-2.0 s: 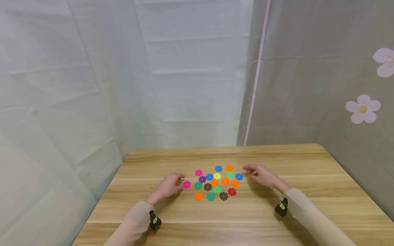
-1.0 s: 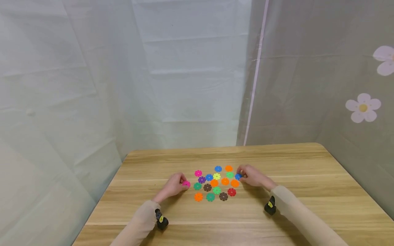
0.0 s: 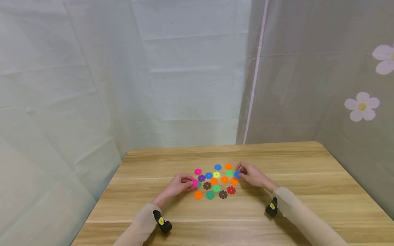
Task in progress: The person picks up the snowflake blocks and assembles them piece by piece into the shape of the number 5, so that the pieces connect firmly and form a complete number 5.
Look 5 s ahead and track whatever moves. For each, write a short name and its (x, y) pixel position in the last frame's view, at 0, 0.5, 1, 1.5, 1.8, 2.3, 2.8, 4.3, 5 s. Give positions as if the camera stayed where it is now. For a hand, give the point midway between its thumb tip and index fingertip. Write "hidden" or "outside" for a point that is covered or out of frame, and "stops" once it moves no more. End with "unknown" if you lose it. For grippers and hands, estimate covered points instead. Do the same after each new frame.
pink snowflake block: (194, 183) (200, 185) (207, 185) (209, 184) (212, 184) (213, 185) (212, 184) (206, 185) (202, 186)
blue snowflake block: (237, 175) (233, 178) (229, 179) (225, 182) (222, 182) (219, 184) (217, 182) (212, 183) (208, 184)
left hand: (187, 183) (193, 184) (200, 184) (202, 184) (204, 185) (206, 185) (204, 183) (200, 183) (196, 184)
right hand: (231, 174) (226, 177) (222, 179) (218, 183) (215, 184) (213, 185) (211, 184) (212, 187) (221, 190)

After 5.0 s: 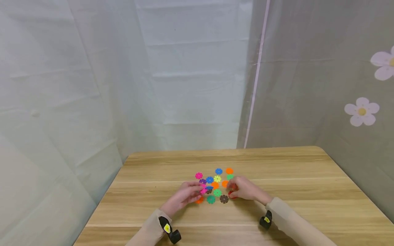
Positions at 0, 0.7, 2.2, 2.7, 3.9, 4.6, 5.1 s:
pink snowflake block: (203, 189) (204, 190) (207, 190) (208, 190) (208, 184) (205, 174) (203, 172)
blue snowflake block: (209, 188) (210, 190) (214, 189) (214, 190) (215, 183) (211, 175) (209, 173)
red snowflake block: (232, 195) (232, 193) (222, 191) (222, 191) (221, 184) (218, 175) (215, 173)
left hand: (197, 187) (199, 189) (202, 189) (202, 189) (202, 182) (203, 175) (209, 177)
right hand: (222, 194) (224, 196) (213, 189) (212, 189) (212, 183) (212, 173) (210, 171)

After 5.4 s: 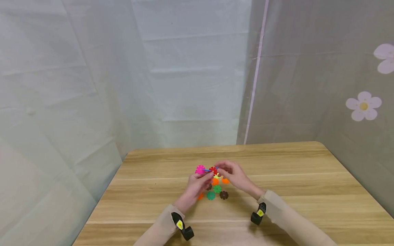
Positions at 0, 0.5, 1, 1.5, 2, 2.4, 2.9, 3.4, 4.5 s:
brown snowflake block: (223, 195) (223, 195) (223, 195) (223, 195) (222, 194) (221, 189) (218, 181) (216, 176) (217, 177)
right hand: (209, 169) (212, 183) (214, 190) (216, 197) (216, 196) (214, 190) (212, 183) (210, 180) (209, 180)

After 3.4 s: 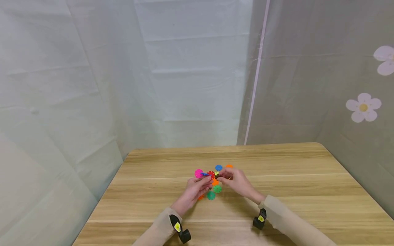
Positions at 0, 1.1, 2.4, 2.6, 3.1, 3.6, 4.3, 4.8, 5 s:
right hand: (211, 180) (210, 180) (208, 183) (208, 183) (207, 182) (210, 183) (210, 189) (210, 192) (213, 194)

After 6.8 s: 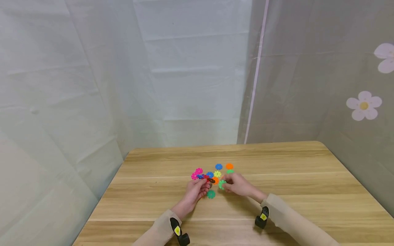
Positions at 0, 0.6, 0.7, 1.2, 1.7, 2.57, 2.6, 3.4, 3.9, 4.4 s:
pink snowflake block: (195, 176) (195, 175) (196, 174) (197, 171) (196, 169) (195, 166) (195, 166) (205, 161) (208, 159) (209, 157)
blue snowflake block: (200, 176) (201, 176) (201, 176) (203, 174) (201, 171) (200, 170) (200, 170) (207, 168) (209, 165) (210, 163)
red snowflake block: (206, 178) (207, 177) (208, 176) (209, 174) (208, 173) (207, 172) (206, 172) (209, 174) (211, 172) (211, 169)
light green snowflake block: (222, 184) (220, 183) (220, 182) (222, 180) (219, 181) (217, 180) (217, 180) (212, 187) (213, 185) (213, 183)

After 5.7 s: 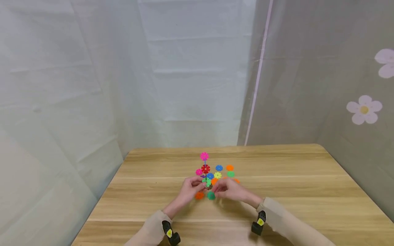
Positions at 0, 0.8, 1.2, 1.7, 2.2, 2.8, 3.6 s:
dark green snowflake block: (211, 195) (212, 196) (221, 199) (222, 199) (219, 194) (217, 188) (216, 186)
right hand: (207, 195) (205, 198) (213, 201) (215, 201) (212, 195) (210, 190) (210, 188)

